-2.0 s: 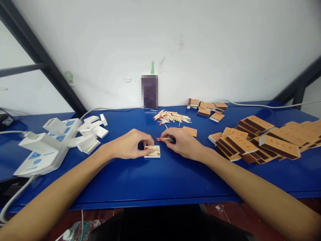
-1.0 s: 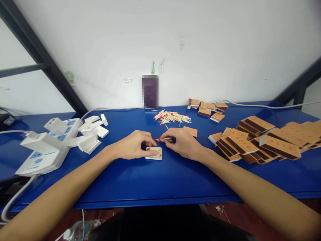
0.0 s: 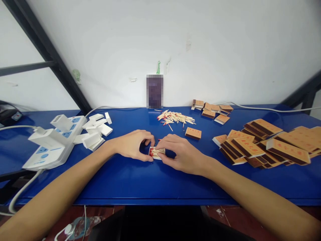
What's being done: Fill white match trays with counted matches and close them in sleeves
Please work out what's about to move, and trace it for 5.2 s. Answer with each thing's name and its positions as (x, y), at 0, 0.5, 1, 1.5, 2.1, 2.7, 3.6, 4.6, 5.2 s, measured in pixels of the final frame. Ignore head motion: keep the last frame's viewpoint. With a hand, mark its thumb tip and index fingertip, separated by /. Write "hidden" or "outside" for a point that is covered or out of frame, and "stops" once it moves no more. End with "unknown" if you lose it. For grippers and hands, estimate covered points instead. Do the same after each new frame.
small bunch of red-tipped matches: hidden (166, 141) (167, 142) (159, 150) hidden hidden hidden hidden hidden
left hand: (153, 161)/(151, 149) (155, 158)/(151, 154) (156, 150)/(154, 148) (155, 143)/(154, 144) (154, 153)/(151, 143) (158, 149)/(148, 144) (159, 159)/(151, 148) (154, 151)/(152, 149) (157, 150)/(153, 148)
right hand: (159, 153)/(156, 153) (168, 142)/(166, 142) (169, 142)/(169, 143) (158, 151)/(159, 152) (166, 145)/(164, 145) (159, 145)/(157, 147) (164, 145)/(159, 146) (164, 151)/(159, 147) (169, 142)/(165, 140)

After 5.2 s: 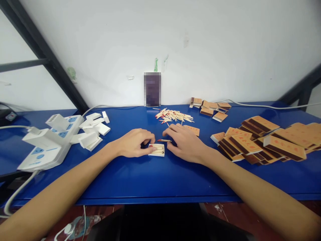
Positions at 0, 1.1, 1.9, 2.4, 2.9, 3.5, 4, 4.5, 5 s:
white match tray: (157, 150) (155, 151) (156, 149) (157, 146) (156, 144) (155, 144) (155, 145) (155, 145) (157, 137)
orange matchbox sleeve: (193, 131) (193, 131) (193, 131) (186, 131) (170, 144) (170, 143) (170, 144) (170, 144) (170, 136)
small bunch of red-tipped matches: (164, 141) (156, 147) hidden hidden hidden hidden hidden hidden hidden
left hand: (155, 149)/(151, 147) (153, 157)/(148, 147) (153, 156)/(149, 147) (155, 153)/(154, 143) (155, 150)/(153, 143) (154, 152)/(153, 144) (154, 152)/(153, 144) (154, 153)/(155, 143) (155, 141)/(162, 136)
right hand: (167, 141)/(163, 138) (159, 148)/(159, 148) (159, 156)/(154, 154) (185, 133)/(186, 130) (172, 150)/(168, 143) (173, 149)/(168, 145) (173, 149)/(168, 145) (173, 150)/(167, 145) (171, 141)/(169, 137)

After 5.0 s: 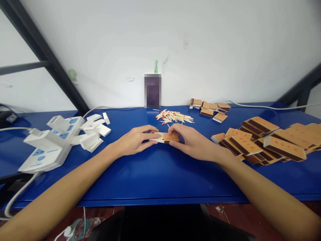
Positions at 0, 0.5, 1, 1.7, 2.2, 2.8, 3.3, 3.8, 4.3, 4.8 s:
white match tray: (157, 138) (156, 136) (156, 139) (156, 144) (157, 145) hidden hidden hidden hidden hidden
orange matchbox sleeve: (171, 137) (169, 137) (165, 140) (165, 143) (166, 145) (250, 106) (250, 130) (246, 132) stops
orange matchbox sleeve: hidden hidden hidden hidden hidden hidden hidden hidden (212, 112) (175, 153)
left hand: (155, 142)/(163, 137) (156, 142)/(165, 129) (161, 148)/(167, 129) (157, 146)/(156, 145) (157, 146)/(157, 146) (157, 140)/(156, 142) (156, 140)/(156, 142) (129, 118)/(129, 117) (106, 113)/(106, 109) (109, 116)/(108, 119)
right hand: (171, 142)/(169, 138) (168, 142)/(168, 136) (165, 146)/(163, 139) (168, 150)/(161, 144) (167, 150)/(159, 145) (236, 116)/(233, 111) (231, 121)/(234, 125) (222, 120)/(213, 115) (219, 115)/(206, 110) (177, 158)/(175, 150)

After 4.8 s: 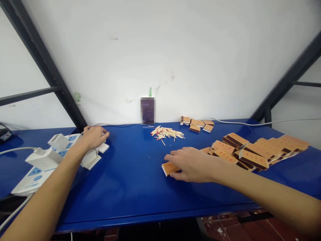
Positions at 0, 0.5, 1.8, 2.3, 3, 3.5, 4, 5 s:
orange matchbox sleeve: (170, 168) (167, 168) (185, 144) (175, 166) (178, 169) stops
white match tray: hidden (113, 134) (157, 167) stops
bunch of red-tipped matches: hidden hidden hidden hidden hidden (158, 143) (155, 152) (157, 152)
left hand: (110, 133)/(107, 136) (112, 132)/(116, 132) (190, 198)/(176, 166) unknown
right hand: (172, 172)/(170, 165) (163, 166)/(166, 165) (181, 141)/(176, 135) (173, 168)/(167, 163) (160, 139)/(157, 138) (161, 144)/(157, 145) (157, 153)/(154, 155) (165, 149)/(161, 149)

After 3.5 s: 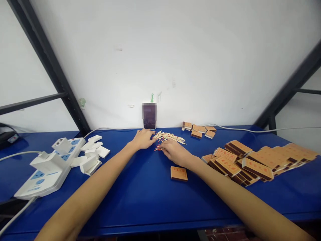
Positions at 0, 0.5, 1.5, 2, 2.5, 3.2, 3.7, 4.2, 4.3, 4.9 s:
bunch of red-tipped matches: (160, 148) (157, 158) stops
left hand: (157, 138)/(156, 134) (142, 147)/(145, 142) (149, 155)/(151, 153) (153, 157)/(154, 152) (154, 158)/(155, 152) (155, 155)/(156, 151) (155, 156)/(156, 151) (155, 155)/(156, 151) (155, 155)/(156, 150) (150, 155)/(152, 156)
right hand: (163, 149)/(158, 150) (159, 159)/(155, 161) (166, 155)/(162, 154) (165, 157)/(163, 152) (164, 159)/(163, 153) (163, 155)/(162, 151) (163, 156)/(161, 151) (162, 155)/(161, 151) (162, 155)/(161, 151) (162, 158)/(159, 160)

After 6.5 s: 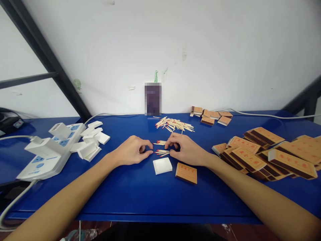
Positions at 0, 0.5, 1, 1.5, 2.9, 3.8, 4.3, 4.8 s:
left hand: (151, 152)/(152, 151) (155, 152)/(159, 149) (156, 152)/(160, 151) (156, 153)/(160, 153) (152, 148)/(158, 144) (152, 148)/(158, 143) (152, 148)/(158, 144) (152, 148)/(157, 146)
right hand: (172, 150)/(166, 151) (171, 154)/(166, 152) (166, 152)/(166, 153) (165, 152)/(165, 153) (167, 146)/(166, 146) (168, 144)/(166, 146) (167, 145)/(166, 146) (164, 146)/(165, 147)

